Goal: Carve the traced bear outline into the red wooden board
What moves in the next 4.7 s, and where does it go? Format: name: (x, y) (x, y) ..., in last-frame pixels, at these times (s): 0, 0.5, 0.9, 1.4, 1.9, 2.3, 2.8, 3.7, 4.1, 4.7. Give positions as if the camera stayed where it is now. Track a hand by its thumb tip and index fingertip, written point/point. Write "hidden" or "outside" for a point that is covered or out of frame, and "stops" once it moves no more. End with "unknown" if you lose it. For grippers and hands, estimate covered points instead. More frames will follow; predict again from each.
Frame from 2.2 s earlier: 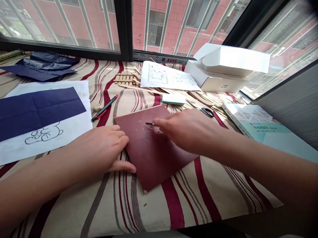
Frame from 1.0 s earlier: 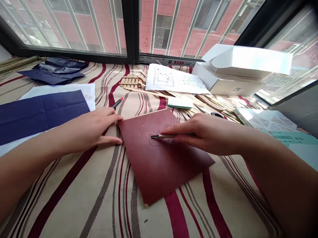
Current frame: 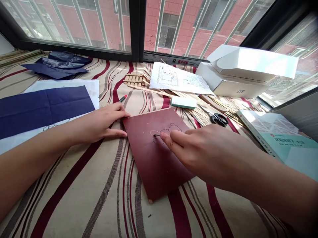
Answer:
wood-handled carving knife: (160, 136) (160, 136) (159, 135) (168, 135) (166, 137) (163, 136) (162, 135) (163, 134) (160, 135) (161, 136)
right hand: (175, 147)/(162, 139) (176, 142)/(167, 140) (171, 143)/(163, 138) (179, 136)/(164, 130) (180, 141)/(163, 135) (182, 143)/(169, 140) (182, 145)/(172, 145) (182, 145)/(170, 144) (175, 148)/(169, 144) (173, 146)/(164, 137)

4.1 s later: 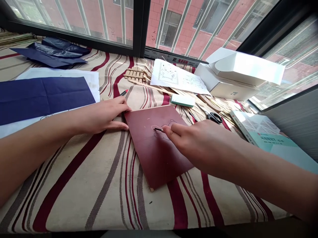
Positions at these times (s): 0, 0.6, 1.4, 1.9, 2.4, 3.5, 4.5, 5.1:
wood-handled carving knife: (161, 130) (161, 131) (188, 101) (197, 105) (186, 111) (181, 113) (182, 114) (184, 116)
left hand: (131, 127)/(129, 118) (130, 127)/(129, 117) (142, 138)/(152, 126) (134, 116)/(134, 108) (134, 119)/(134, 114) (136, 123)/(135, 115) stops
right hand: (175, 142)/(169, 139) (173, 140)/(164, 132) (190, 106)/(176, 95) (189, 127)/(180, 94) (162, 109)/(163, 117) (151, 121)/(165, 122) (151, 119)/(165, 123) (155, 120)/(167, 125)

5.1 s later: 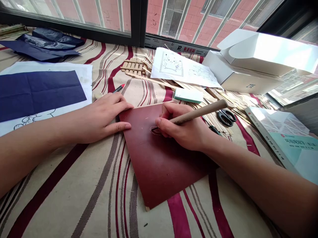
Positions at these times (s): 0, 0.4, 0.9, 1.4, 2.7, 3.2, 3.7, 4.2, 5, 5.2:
wood-handled carving knife: (190, 116) (191, 113) (195, 112) (192, 115) (191, 132) (194, 131) (198, 131) (190, 130) (197, 134) (198, 133)
right hand: (153, 121)/(168, 127) (157, 122)/(171, 127) (152, 121)/(171, 120) (158, 124)/(166, 121) (156, 128)/(172, 131) (157, 129)/(173, 130) (161, 129)/(176, 132) (155, 128)/(171, 130) (159, 130)/(172, 132) (161, 130)/(174, 132)

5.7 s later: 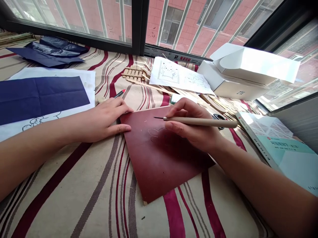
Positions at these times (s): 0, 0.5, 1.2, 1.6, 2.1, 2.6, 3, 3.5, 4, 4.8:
wood-handled carving knife: (195, 122) (188, 123) (180, 126) (178, 135) (173, 136) (169, 137) (163, 136) (163, 134) (162, 135) (163, 137)
left hand: (133, 127)/(132, 116) (132, 127)/(132, 116) (133, 127)/(131, 116) (132, 133)/(133, 116) (129, 142)/(134, 116) stops
right hand: (161, 128)/(171, 119) (173, 131)/(173, 127) (185, 130)/(173, 126) (185, 136)/(166, 133) (182, 139)/(163, 135) (186, 145)/(165, 135) (186, 148)/(163, 135) (188, 140)/(163, 131) (189, 142)/(160, 133) (186, 151)/(162, 131)

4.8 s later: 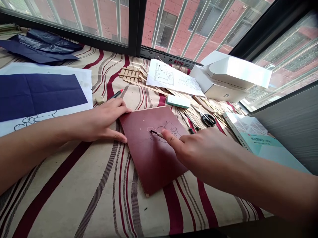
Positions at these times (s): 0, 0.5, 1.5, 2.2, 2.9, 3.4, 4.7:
right hand: (183, 148)/(160, 130) (184, 146)/(161, 130) (177, 143)/(160, 127) (177, 145)/(161, 132) (177, 142)/(158, 132) (174, 144)/(158, 131) (173, 147)/(159, 133)

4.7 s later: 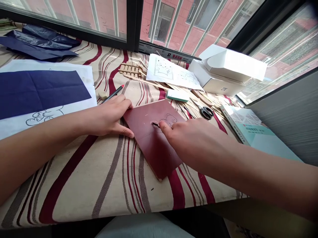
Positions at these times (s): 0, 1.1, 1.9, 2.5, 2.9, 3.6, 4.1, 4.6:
wood-handled carving knife: (158, 126) (170, 109) (162, 127) (157, 125) (155, 124) (154, 123) (155, 124) (172, 117)
left hand: (137, 137)/(130, 114) (143, 129)/(148, 118) (135, 131)/(130, 114) (138, 133)/(128, 116) (138, 133)/(127, 117) (138, 134)/(127, 117) (138, 134)/(127, 117) (143, 132)/(147, 124)
right hand: (174, 136)/(161, 125) (170, 112)/(161, 105) (174, 132)/(156, 123) (171, 132)/(161, 126) (170, 134)/(163, 130) (172, 129)/(164, 130) (172, 132)/(157, 124) (173, 119)/(163, 108)

